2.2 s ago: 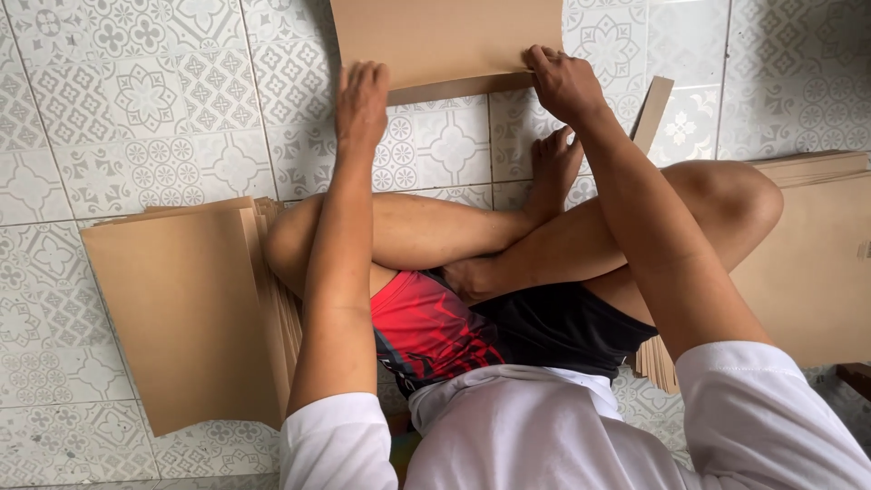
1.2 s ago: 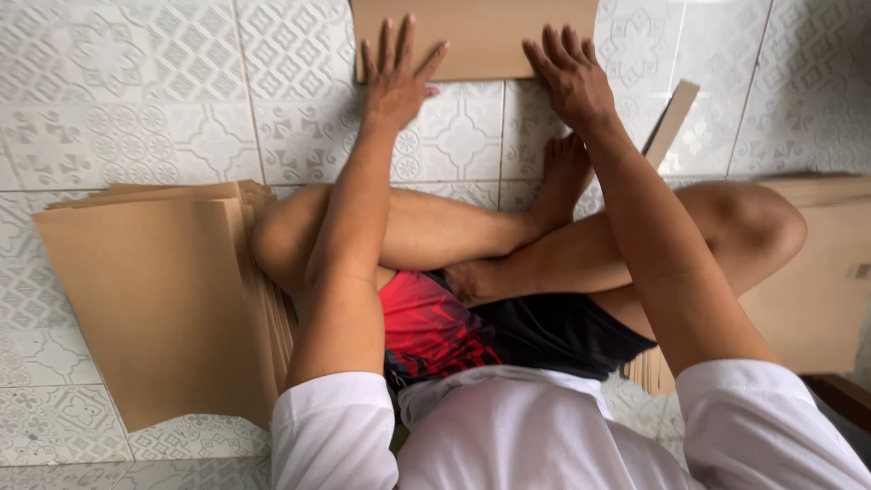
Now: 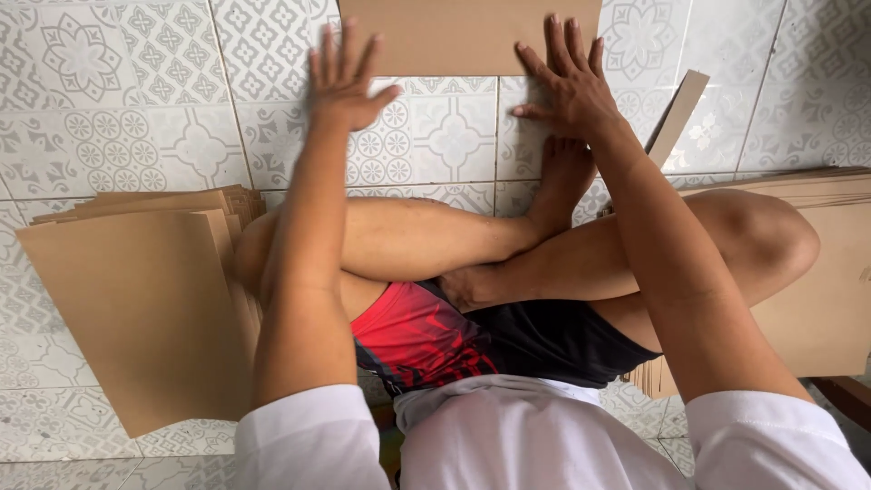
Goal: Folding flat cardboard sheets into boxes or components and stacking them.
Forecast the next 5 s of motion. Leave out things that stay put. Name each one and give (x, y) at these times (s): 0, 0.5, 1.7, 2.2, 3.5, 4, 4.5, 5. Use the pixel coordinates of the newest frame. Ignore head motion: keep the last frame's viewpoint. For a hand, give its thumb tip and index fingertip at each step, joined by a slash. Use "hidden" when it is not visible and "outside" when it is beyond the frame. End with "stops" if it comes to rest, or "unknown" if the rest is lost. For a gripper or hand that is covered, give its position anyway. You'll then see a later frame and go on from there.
brown cardboard sheet: (470, 33) (481, 29) outside (430, 10) (448, 29) (429, 28) (428, 53) (428, 77)
left hand: (397, 88)/(372, 36) (398, 94)/(371, 32) (412, 106)/(384, 60) (333, 23)/outside (405, 80)/(365, 57) (408, 100)/(407, 54) (464, 118)/(425, 104) (429, 53)/outside
right hand: (512, 116)/(521, 42) (362, 125)/(382, 42) (505, 67)/(527, 63) (477, 88)/(508, 62) (543, 40)/(538, 8) (489, 60)/(491, 19) (476, 80)/(479, 29) (461, 108)/(458, 34)

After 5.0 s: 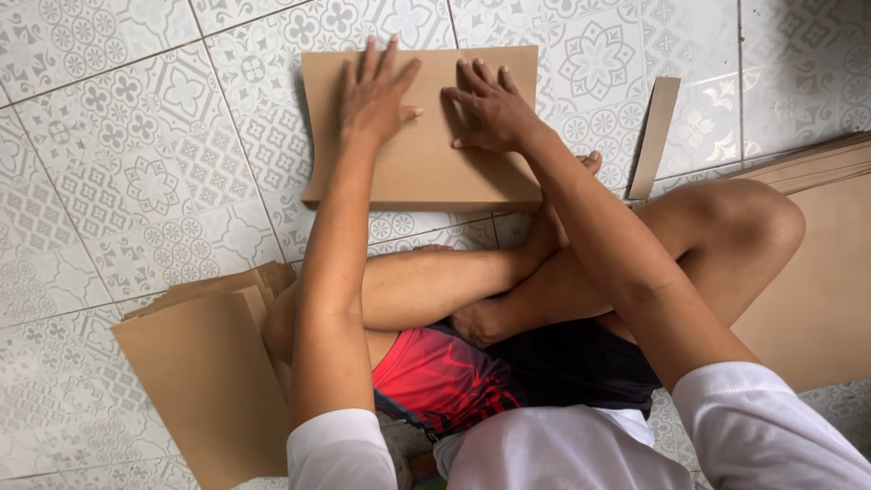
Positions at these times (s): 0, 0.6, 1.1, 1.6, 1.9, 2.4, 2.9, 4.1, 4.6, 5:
brown cardboard sheet: (422, 128) (422, 107) (414, 90) (420, 97) (427, 83) (471, 93) (474, 137) (453, 128) (438, 139) (429, 134)
left hand: (419, 108)/(418, 56) (409, 96)/(391, 64) (387, 154)/(381, 159) (397, 140)/(389, 142) (346, 116)/(310, 104) (360, 137)/(353, 125) (374, 135)/(364, 132) (409, 118)/(393, 88) (437, 127)/(408, 115) (377, 190)/(330, 150)
right hand: (455, 149)/(443, 88) (460, 167)/(445, 138) (474, 121)/(472, 102) (534, 118)/(546, 73) (538, 110)/(547, 88) (594, 92)/(606, 54) (610, 107)/(605, 74) (524, 126)/(540, 88) unknown

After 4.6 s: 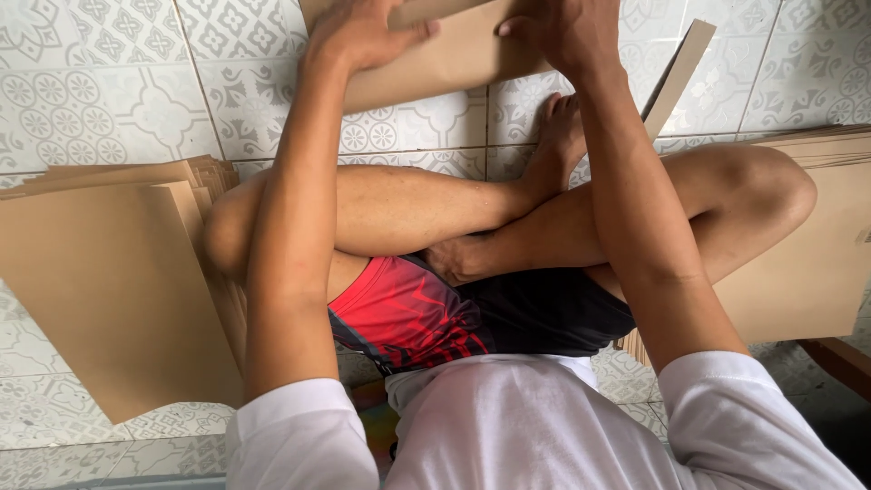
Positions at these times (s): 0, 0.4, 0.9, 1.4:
brown cardboard sheet: (435, 44) (424, 35) (451, 12) (464, 17)
left hand: (440, 26)/(400, 3) (350, 98)/(289, 30) (327, 26)/(323, 30) (349, 30)/(339, 52)

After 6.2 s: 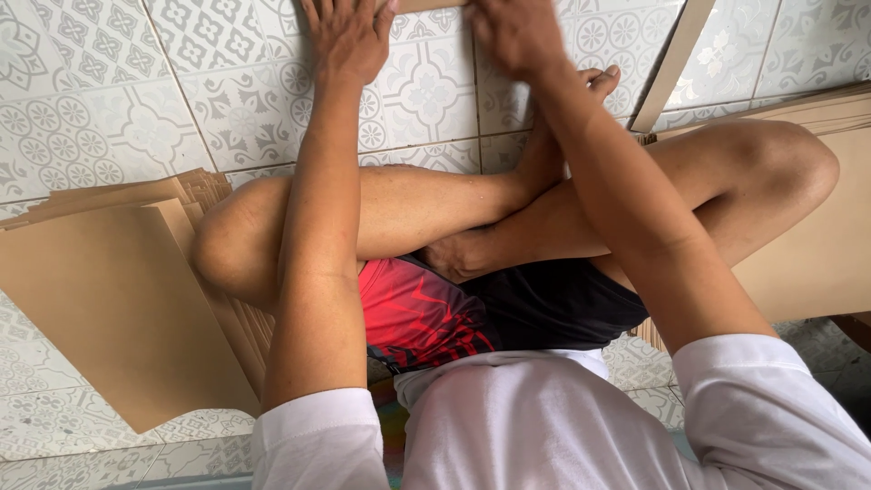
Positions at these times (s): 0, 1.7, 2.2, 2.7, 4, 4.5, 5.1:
brown cardboard sheet: (429, 5) (465, 9) (461, 12) (455, 14) (460, 8) (442, 5) outside
left hand: (391, 2)/outside outside unknown

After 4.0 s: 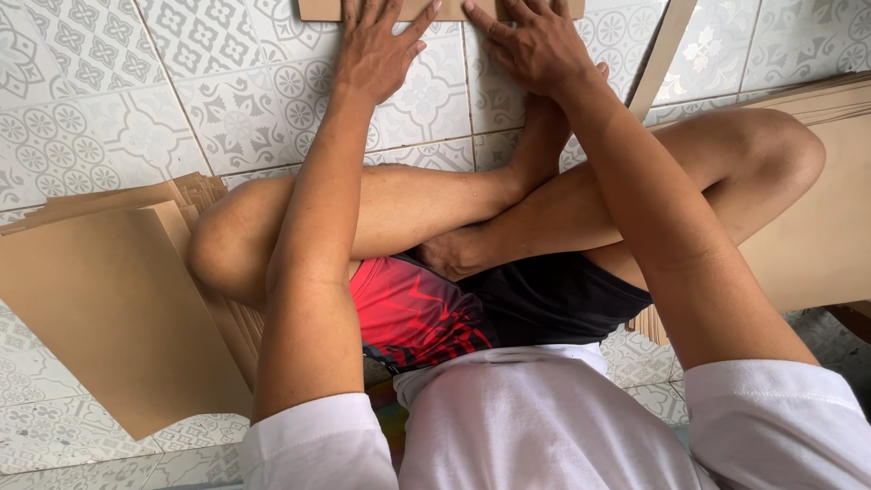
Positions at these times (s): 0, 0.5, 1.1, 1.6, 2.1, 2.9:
brown cardboard sheet: (446, 10) (428, 8) outside outside outside outside
left hand: (422, 40)/outside (351, 28)/outside (365, 22)/outside (431, 68)/(417, 73) (360, 46)/(332, 37) (362, 27)/(370, 46)
right hand: (484, 40)/(466, 4) (482, 37)/outside (501, 33)/outside (549, 32)/outside (511, 80)/(530, 32) (554, 9)/(555, 6)

